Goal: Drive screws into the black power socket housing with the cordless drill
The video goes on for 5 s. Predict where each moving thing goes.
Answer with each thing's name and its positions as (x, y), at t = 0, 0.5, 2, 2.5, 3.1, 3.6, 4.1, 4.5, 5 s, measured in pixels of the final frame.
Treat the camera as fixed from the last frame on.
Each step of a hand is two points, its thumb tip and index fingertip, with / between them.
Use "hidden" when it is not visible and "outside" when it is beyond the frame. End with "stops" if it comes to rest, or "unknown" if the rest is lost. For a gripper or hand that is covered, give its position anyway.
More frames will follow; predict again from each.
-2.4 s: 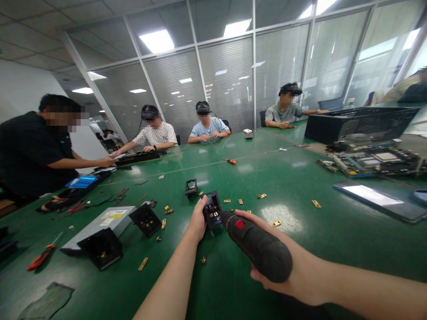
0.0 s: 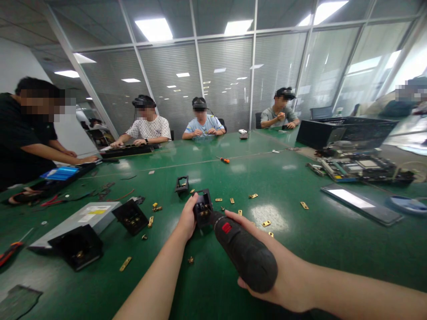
black cordless drill: (244, 252) (245, 251) (248, 250) stops
right hand: (245, 294)/(225, 211) (244, 292)/(228, 212) (243, 288)/(229, 213) (243, 284)/(229, 215) (246, 282)/(232, 214) (244, 281)/(229, 212) (244, 285)/(231, 213) stops

